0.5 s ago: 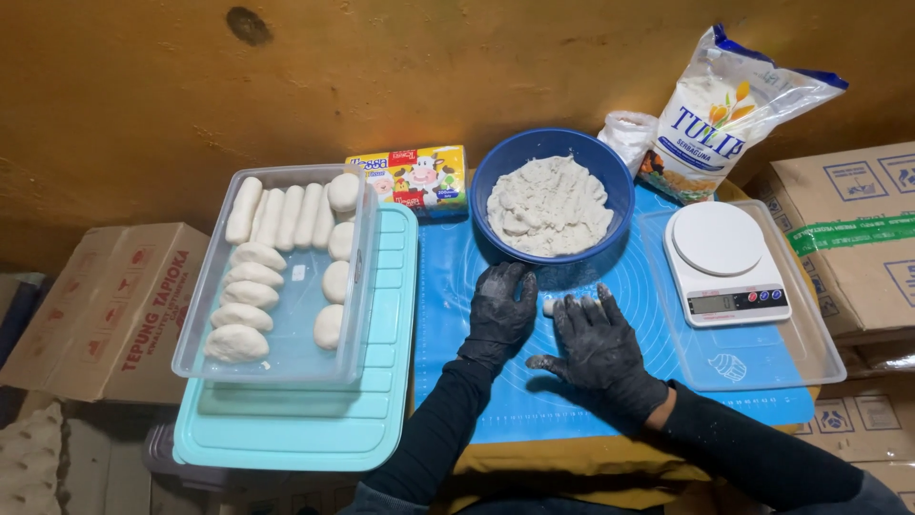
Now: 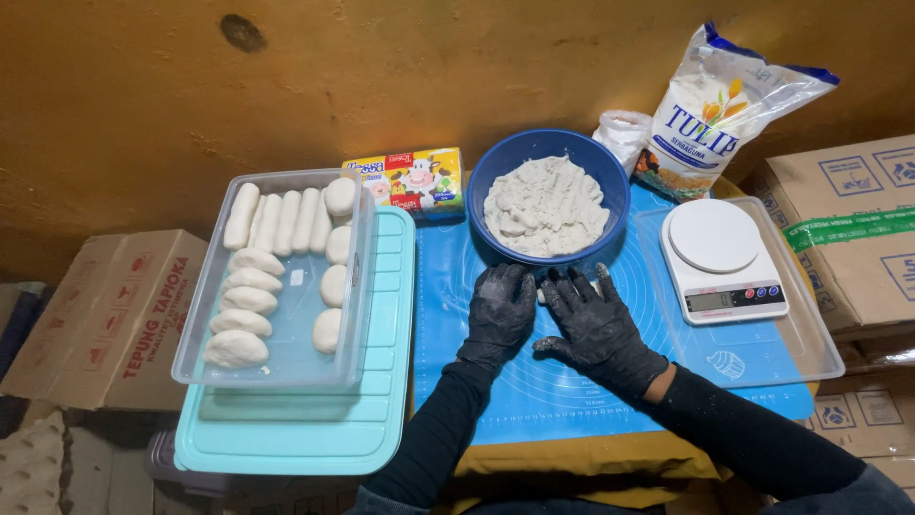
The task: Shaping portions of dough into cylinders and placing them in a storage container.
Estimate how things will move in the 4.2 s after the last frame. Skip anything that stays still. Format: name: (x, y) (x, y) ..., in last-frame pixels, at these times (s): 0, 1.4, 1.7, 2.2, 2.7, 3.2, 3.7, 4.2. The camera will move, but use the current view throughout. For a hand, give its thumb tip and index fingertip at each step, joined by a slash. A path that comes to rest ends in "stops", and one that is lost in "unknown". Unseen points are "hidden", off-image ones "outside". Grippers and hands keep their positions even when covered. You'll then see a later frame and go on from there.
white dough cylinder: (569, 292) (571, 291) (575, 291) (575, 293) (574, 291) (579, 289) (578, 289) (588, 302)
left hand: (530, 277)/(531, 271) (562, 305)/(555, 282) (561, 302)/(553, 285) (562, 306)/(553, 284) (563, 308)/(554, 283) (561, 308)/(555, 286) (565, 308)/(556, 285) (598, 326)/(583, 294)
right hand: (531, 347)/(544, 285) (589, 307)/(590, 278) (592, 305)/(591, 278) (627, 289)/(625, 267) (625, 291)/(630, 283) (608, 297)/(610, 281) (611, 291)/(608, 272) (623, 280)/(610, 263)

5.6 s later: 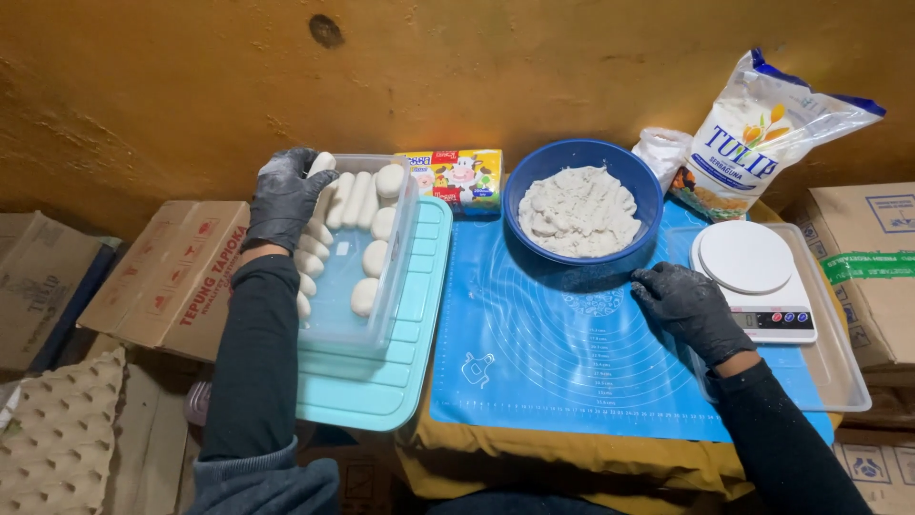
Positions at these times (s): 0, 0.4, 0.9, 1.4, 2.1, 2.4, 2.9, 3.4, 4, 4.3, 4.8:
left hand: (336, 169)/(317, 155) (328, 162)/(312, 150) (334, 174)/(319, 163) (334, 181)/(315, 163) (334, 197)/(339, 173) (327, 196)/(324, 170) (346, 199)/(338, 167) (359, 203)/(339, 167) (363, 203)/(339, 166) (356, 212)/(326, 167) (359, 204)/(326, 161)

